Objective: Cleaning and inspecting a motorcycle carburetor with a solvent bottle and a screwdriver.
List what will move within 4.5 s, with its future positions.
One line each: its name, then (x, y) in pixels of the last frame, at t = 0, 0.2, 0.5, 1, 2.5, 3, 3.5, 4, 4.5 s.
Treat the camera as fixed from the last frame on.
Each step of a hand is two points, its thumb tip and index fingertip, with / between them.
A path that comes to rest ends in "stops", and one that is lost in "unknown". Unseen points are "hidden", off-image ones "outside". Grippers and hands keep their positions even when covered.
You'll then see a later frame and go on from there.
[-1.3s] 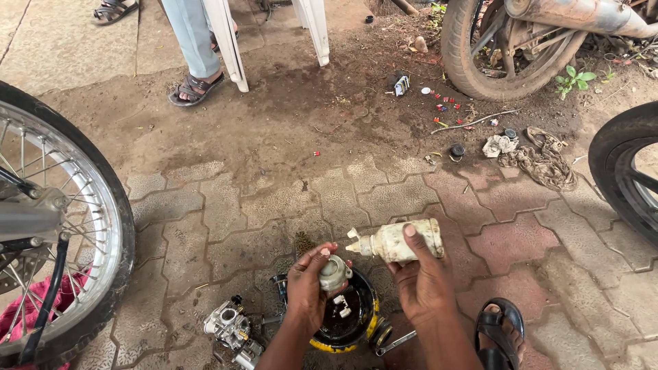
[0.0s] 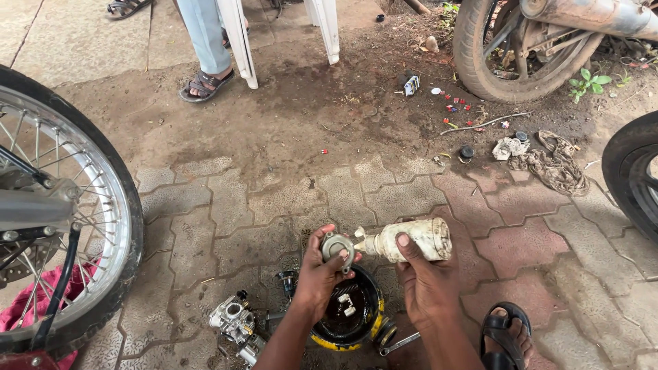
left hand: (342, 250)/(332, 228) (335, 240)/(336, 234) (338, 248)/(330, 227) (334, 250)/(341, 230) (330, 241)/(343, 245) (348, 257)/(330, 227) (348, 258)/(340, 229) (325, 239)/(338, 231) (351, 261)/(334, 226)
right hand: (402, 239)/(417, 224) (401, 238)/(418, 225) (394, 242)/(418, 223) (385, 246)/(412, 223) (391, 242)/(416, 220) (391, 242)/(415, 223) (402, 235)/(426, 216) (399, 240)/(420, 220) (384, 246)/(409, 227)

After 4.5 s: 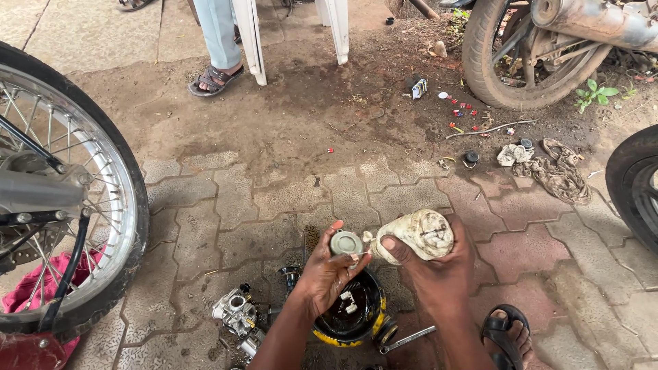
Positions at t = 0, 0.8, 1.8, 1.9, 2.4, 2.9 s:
round metal carburetor cap: (345, 246) (351, 253) (347, 266) (349, 263) (350, 258) (345, 266)
left hand: (356, 256)/(339, 222) (362, 259)/(354, 225) (343, 247)/(349, 248) (344, 252)/(353, 246) (353, 270)/(350, 241) (343, 254)/(346, 249)

